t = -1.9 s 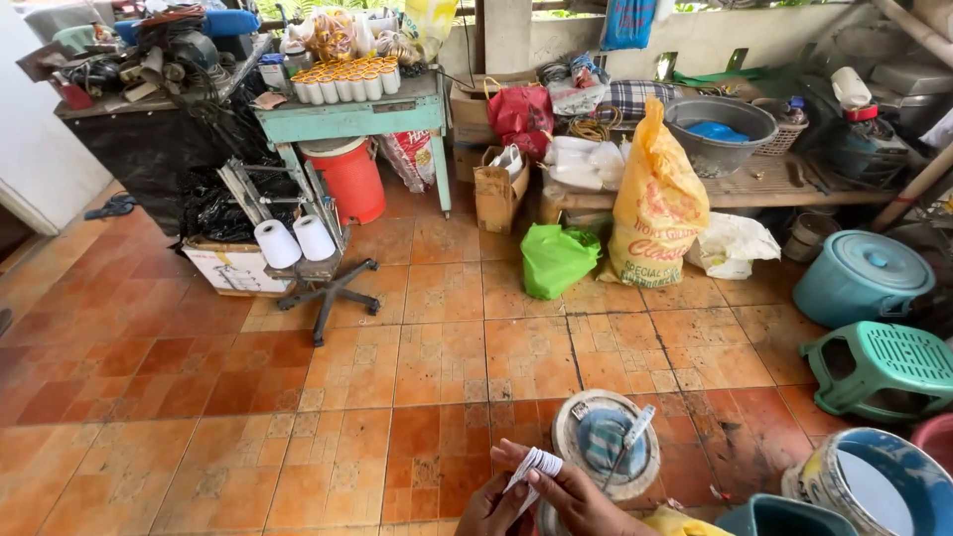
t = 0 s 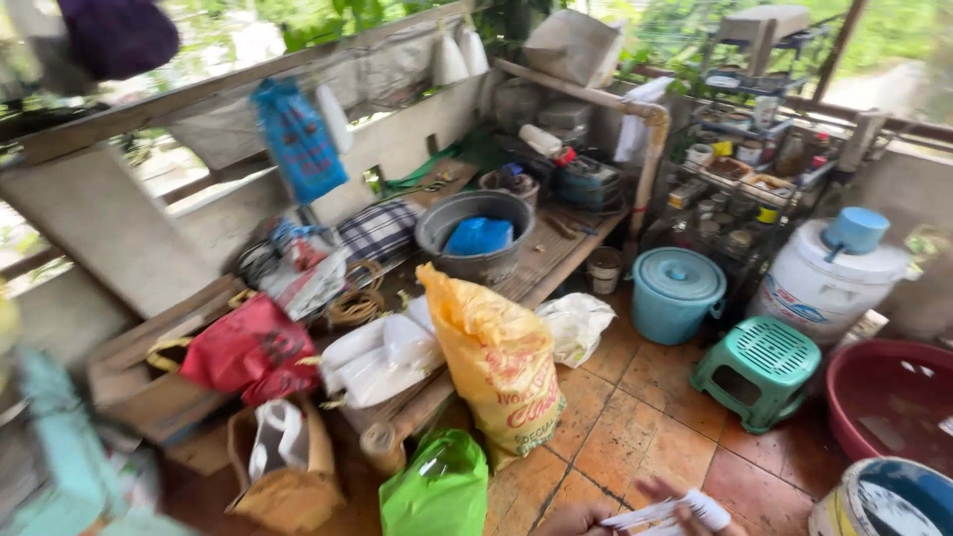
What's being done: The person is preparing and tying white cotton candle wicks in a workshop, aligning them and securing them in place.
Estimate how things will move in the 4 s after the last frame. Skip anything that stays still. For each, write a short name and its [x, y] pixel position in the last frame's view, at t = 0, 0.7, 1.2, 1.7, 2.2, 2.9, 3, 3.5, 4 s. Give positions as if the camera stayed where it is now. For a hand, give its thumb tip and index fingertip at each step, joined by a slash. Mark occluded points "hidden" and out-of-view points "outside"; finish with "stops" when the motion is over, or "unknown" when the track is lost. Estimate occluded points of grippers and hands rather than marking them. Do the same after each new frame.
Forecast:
bundle of white cotton wicks: [673, 515] outside outside outside outside outside outside outside outside
left hand: [616, 516]/[627, 518] [806, 402]/[815, 413] [848, 270]/[859, 276] [896, 209]/[907, 216] outside outside outside outside outside
right hand: [665, 500]/[641, 470] outside outside outside outside outside outside outside outside

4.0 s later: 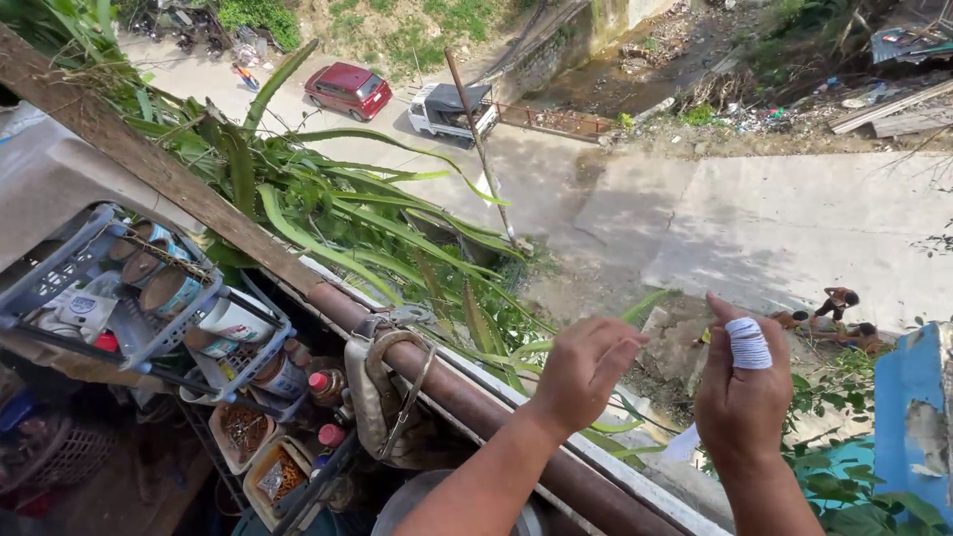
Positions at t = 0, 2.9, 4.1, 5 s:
bundle of white cotton wicks: [748, 345] [820, 366] hidden [818, 345]
left hand: [637, 347]/[648, 346] [820, 346]/[830, 369] [780, 337]/[828, 315] [811, 349]/[829, 361]

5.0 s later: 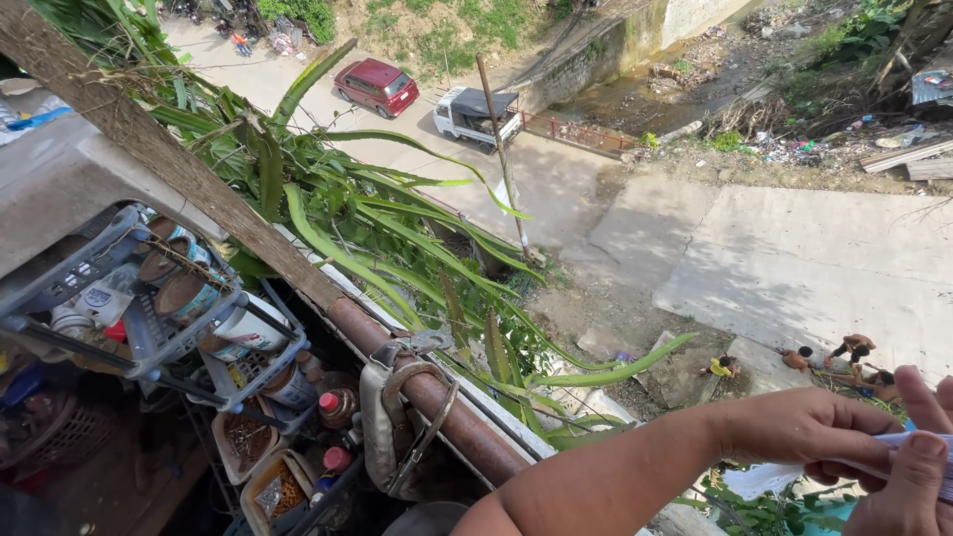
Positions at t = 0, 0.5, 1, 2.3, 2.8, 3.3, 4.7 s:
bundle of white cotton wicks: [908, 451] [860, 406] hidden [917, 452] [919, 456] [920, 462] [896, 486]
left hand: [893, 449]/[914, 466] [782, 368]/[790, 392] [850, 420]/[875, 391] [862, 421]/[873, 447] [854, 463]/[870, 452] [852, 487]/[849, 481] [752, 437]/[762, 443]

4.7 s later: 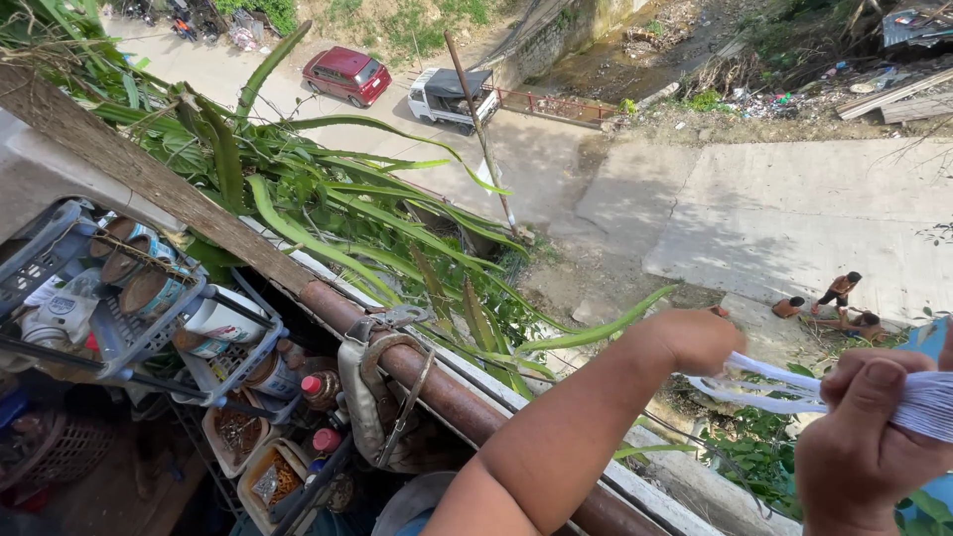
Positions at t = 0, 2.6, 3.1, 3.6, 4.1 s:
bundle of white cotton wicks: [849, 393] hidden hidden outside hidden
left hand: [721, 368]/[730, 374] outside unknown

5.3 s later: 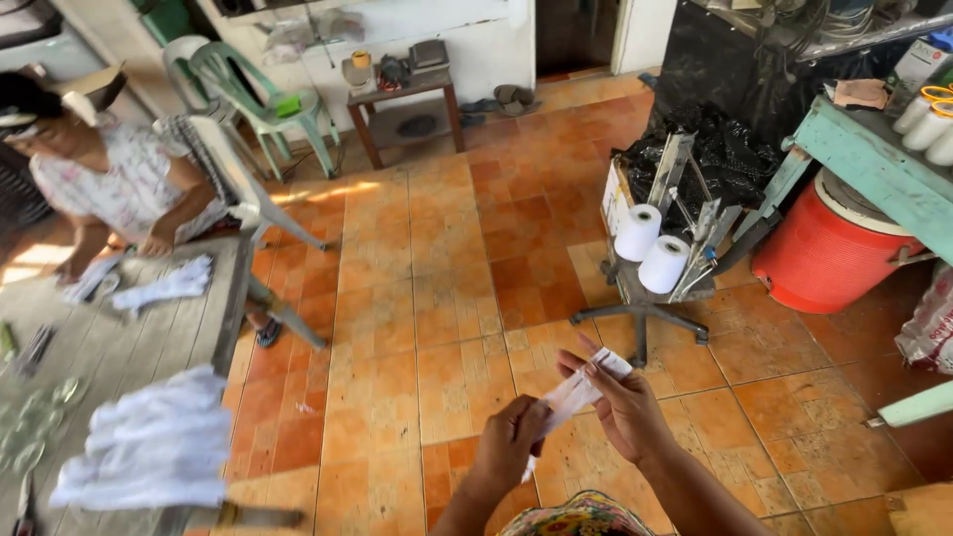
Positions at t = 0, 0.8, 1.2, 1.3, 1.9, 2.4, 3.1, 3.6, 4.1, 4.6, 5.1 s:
bundle of white cotton wicks: [578, 389] [526, 119] [507, 77] [512, 69] [569, 34] outside outside outside outside outside outside
left hand: [540, 407]/[548, 425] [522, 134]/[528, 139] [505, 101]/[510, 105] [510, 95]/[515, 98] [558, 64]/[569, 70] [569, 4]/[576, 7] outside outside outside outside outside
right hand: [595, 368]/[582, 340] [526, 97]/[509, 98] [493, 52]/[492, 47] [499, 43]/[496, 40] outside outside outside outside outside outside outside

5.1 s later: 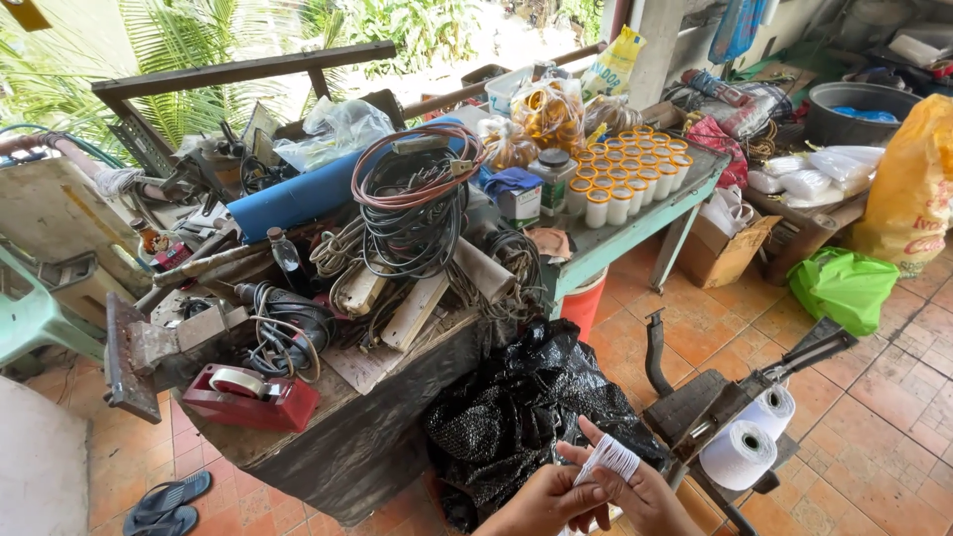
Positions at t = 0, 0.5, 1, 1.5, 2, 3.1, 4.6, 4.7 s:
bundle of white cotton wicks: [608, 462] [603, 457] [612, 459] [627, 451] [647, 451] [688, 448] [636, 492] [635, 497]
left hand: [606, 485]/[606, 516] [588, 474]/[597, 491] [592, 476]/[598, 496] [526, 450]/[542, 452] [517, 449]/[531, 454] [532, 441]/[548, 448] [598, 475]/[605, 460] [606, 488]/[613, 479]
right hand: [598, 466]/[586, 419] [589, 464]/[579, 418] [601, 460]/[590, 421] [672, 431]/[660, 398] [718, 428]/[707, 398] [783, 433]/[774, 400] [613, 503]/[594, 501] [615, 513]/[596, 515]

